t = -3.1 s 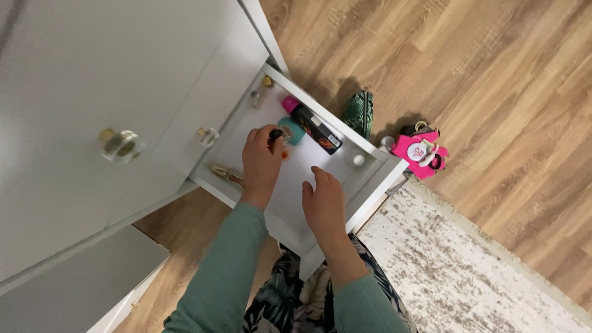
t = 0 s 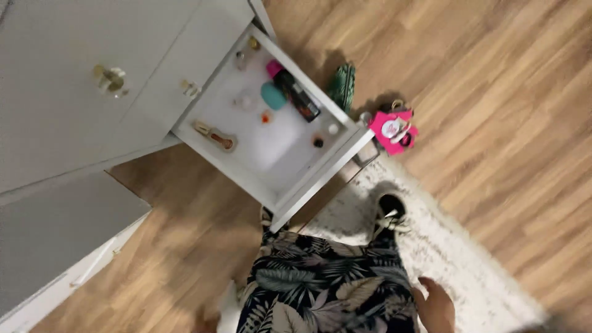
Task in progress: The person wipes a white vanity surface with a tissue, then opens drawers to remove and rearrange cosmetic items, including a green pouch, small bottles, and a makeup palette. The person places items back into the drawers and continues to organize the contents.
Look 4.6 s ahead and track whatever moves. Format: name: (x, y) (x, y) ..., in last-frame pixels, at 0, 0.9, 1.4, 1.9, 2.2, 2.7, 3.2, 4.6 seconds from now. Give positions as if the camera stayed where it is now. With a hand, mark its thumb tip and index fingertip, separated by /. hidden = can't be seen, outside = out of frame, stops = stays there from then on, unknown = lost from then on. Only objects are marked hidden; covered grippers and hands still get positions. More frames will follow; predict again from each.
peach bottle with black cap: (317, 142) (317, 142) (317, 142) (317, 142) hidden hidden hidden (292, 160)
left hand: (219, 295)/(204, 291) (321, 199)/(309, 189) (286, 186)/(282, 180) (261, 145)/(253, 139) (249, 96)/(240, 89) (245, 84)/(232, 73) (249, 75)/(242, 72) (261, 196)/(260, 198)
right hand: (413, 276)/(419, 270) (334, 187)/(329, 182) (315, 163)/(308, 157) (310, 155)/(302, 145) (302, 155)/(297, 147) (305, 156)/(305, 152) (305, 157)/(304, 151) (292, 177)/(295, 167)

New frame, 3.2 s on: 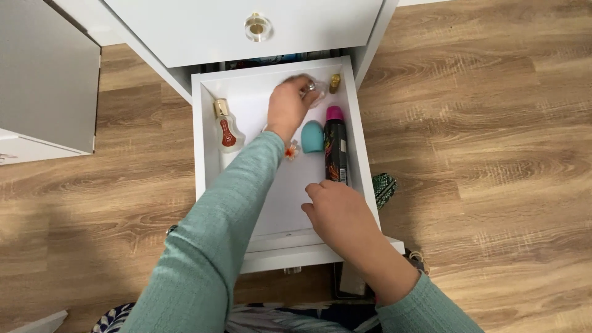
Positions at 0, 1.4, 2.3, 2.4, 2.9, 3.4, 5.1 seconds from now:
peach bottle with black cap: hidden (286, 208) (242, 229) (251, 231) (249, 221) (244, 227) (232, 224)
frosted bottle with white cap: (353, 211) (353, 211) (340, 215) (342, 216) (300, 219) (259, 222) (259, 222)
clear perfume bottle with silver top: (314, 91) hidden hidden hidden hidden hidden (217, 218)
left hand: (316, 93)/(312, 86) (213, 216)/(209, 218) (213, 231)/(213, 217) (221, 235)/(223, 221) (233, 236)/(236, 223) (222, 231)/(233, 218) (285, 262)/(284, 247)
right hand: (311, 206)/(314, 200) (272, 220)/(286, 212) (337, 218)/(341, 210) (336, 218)/(340, 212) (260, 224)/(263, 213) (289, 207)/(287, 189) (372, 238)/(357, 225)

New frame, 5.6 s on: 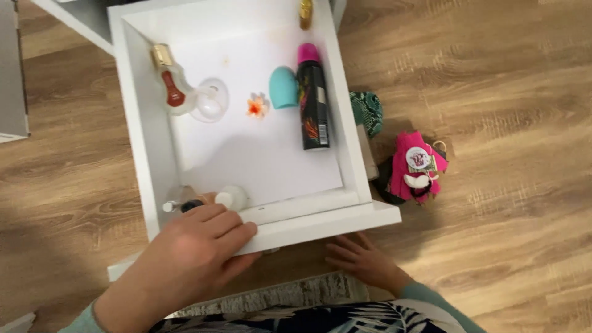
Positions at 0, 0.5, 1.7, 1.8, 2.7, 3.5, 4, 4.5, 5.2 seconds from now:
teal egg-shaped case: (284, 87) (284, 87) (284, 87) (284, 87) (195, 63) (190, 55) stops
black spray can with pink cap: (313, 97) (313, 97) (313, 97) (313, 97) (313, 97) (280, 109) (256, 48) (258, 43) (256, 38)
red-label perfume bottle with gold cap: (171, 81) (171, 81) (153, 71) (152, 79) (164, 76) stops
left hand: (260, 252)/(247, 241) (197, 193)/(188, 194) (120, 120)/(113, 101) (119, 120)/(113, 101) (127, 114)/(130, 104) (129, 114)/(134, 109) (127, 115)/(133, 109) (127, 113)/(133, 109) (126, 113)/(120, 102)
right hand: (355, 264)/(331, 252) (366, 102)/(364, 93) (158, 109)/(158, 92) (158, 102)/(162, 89) (206, 77)/(174, 47) (245, 102)/(283, 95) (244, 53)/(240, 36) (248, 50)/(234, 28) (185, 95)/(175, 79)

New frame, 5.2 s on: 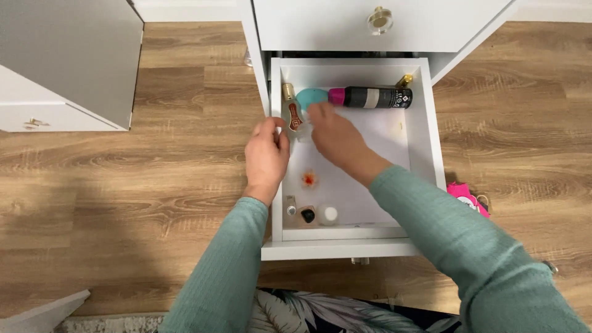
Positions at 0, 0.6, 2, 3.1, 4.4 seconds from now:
orange and white flower clip: (309, 179) (309, 179) (292, 174) (296, 157) (296, 157)
translucent brown phone case: hidden hidden hidden (492, 190) (388, 127)
left hand: (282, 135)/(281, 127) (282, 135)/(284, 128) (279, 137)/(275, 147) (428, 209)/(416, 209) (419, 224)/(402, 225)
right hand: (320, 127)/(316, 115) (312, 159)/(294, 145) (297, 171)/(301, 166) (458, 216)/(459, 217) (398, 117)/(390, 108)

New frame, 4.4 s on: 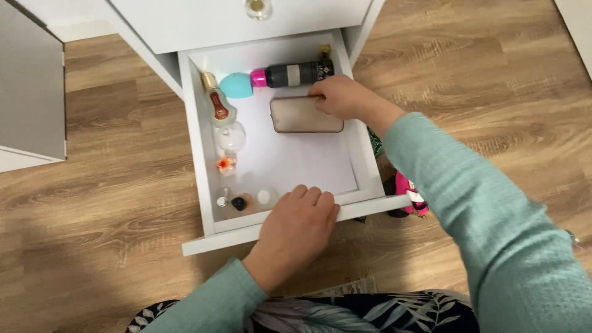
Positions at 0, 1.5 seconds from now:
white drawer: (278, 139) (274, 105)
translucent brown phone case: (306, 115) (305, 60)
left hand: (334, 210)/(322, 214) (319, 161)/(313, 144)
right hand: (319, 102)/(312, 95) (347, 220)/(357, 188)

